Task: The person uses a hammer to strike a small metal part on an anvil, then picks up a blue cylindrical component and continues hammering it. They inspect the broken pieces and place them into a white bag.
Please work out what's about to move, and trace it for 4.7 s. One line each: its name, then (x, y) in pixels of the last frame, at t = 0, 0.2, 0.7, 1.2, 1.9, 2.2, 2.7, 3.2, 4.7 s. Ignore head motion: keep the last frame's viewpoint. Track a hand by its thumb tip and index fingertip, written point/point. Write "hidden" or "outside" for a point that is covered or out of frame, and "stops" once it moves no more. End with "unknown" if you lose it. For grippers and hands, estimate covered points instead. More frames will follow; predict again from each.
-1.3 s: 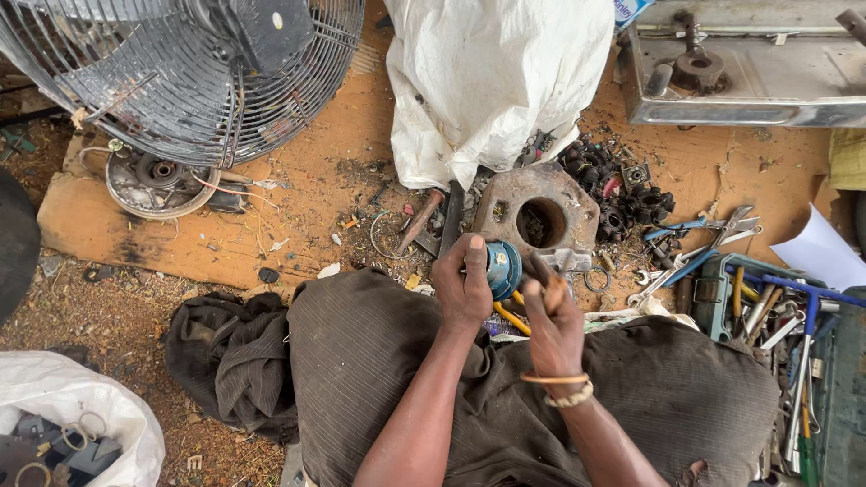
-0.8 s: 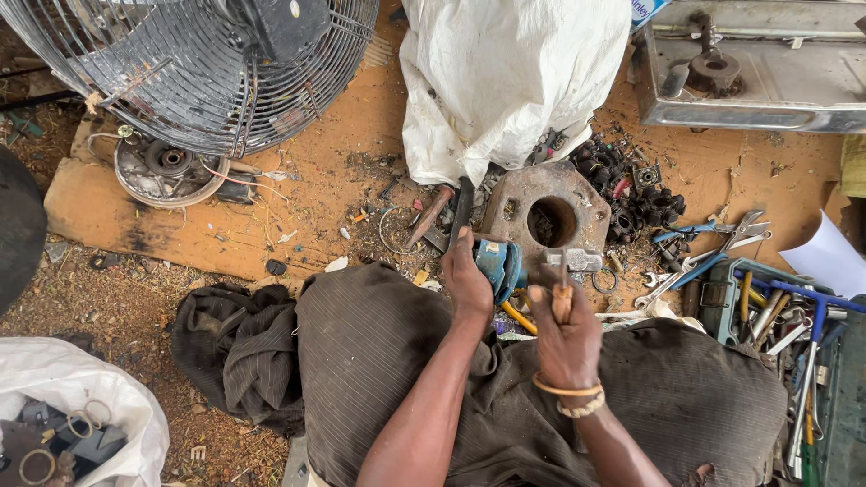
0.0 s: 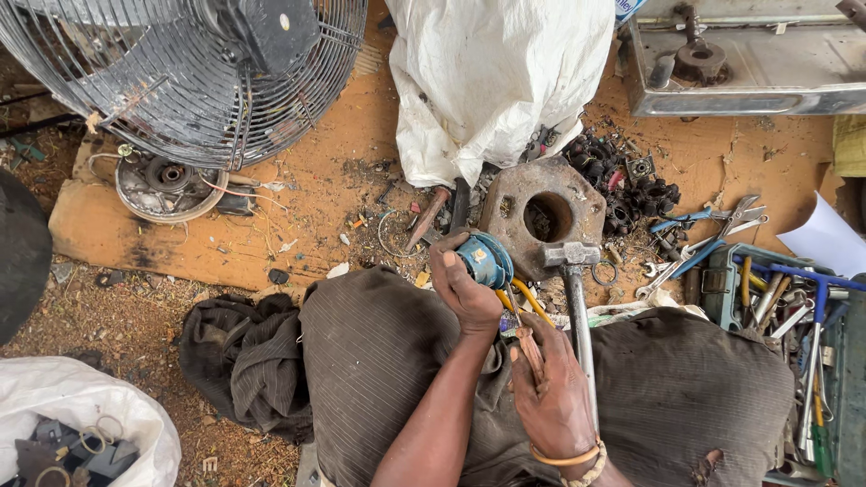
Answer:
blue cylindrical metal component: (484, 261) (485, 261) (478, 263) (479, 261) (514, 292) (509, 293) (533, 282) (542, 271) (536, 268)
screwdriver with orange-brown handle: (528, 344) (517, 338) (517, 305) (541, 292) (558, 292) (557, 298) (576, 276) (592, 264) (574, 254)
left hand: (447, 255)/(466, 239) (447, 259)/(466, 243) (435, 250)/(462, 241) (441, 245)/(464, 240) (480, 252)/(514, 259) (463, 251)/(500, 252) (504, 242)/(508, 240) (545, 261)/(524, 250) (547, 272)/(522, 248)
right hand: (516, 353)/(527, 313) (510, 344)/(521, 307) (509, 319)/(522, 292) (538, 311)/(536, 284) (542, 296)/(536, 280) (550, 303)/(541, 270) (541, 286)/(550, 268) (576, 265)/(567, 258) (563, 246)/(550, 251)

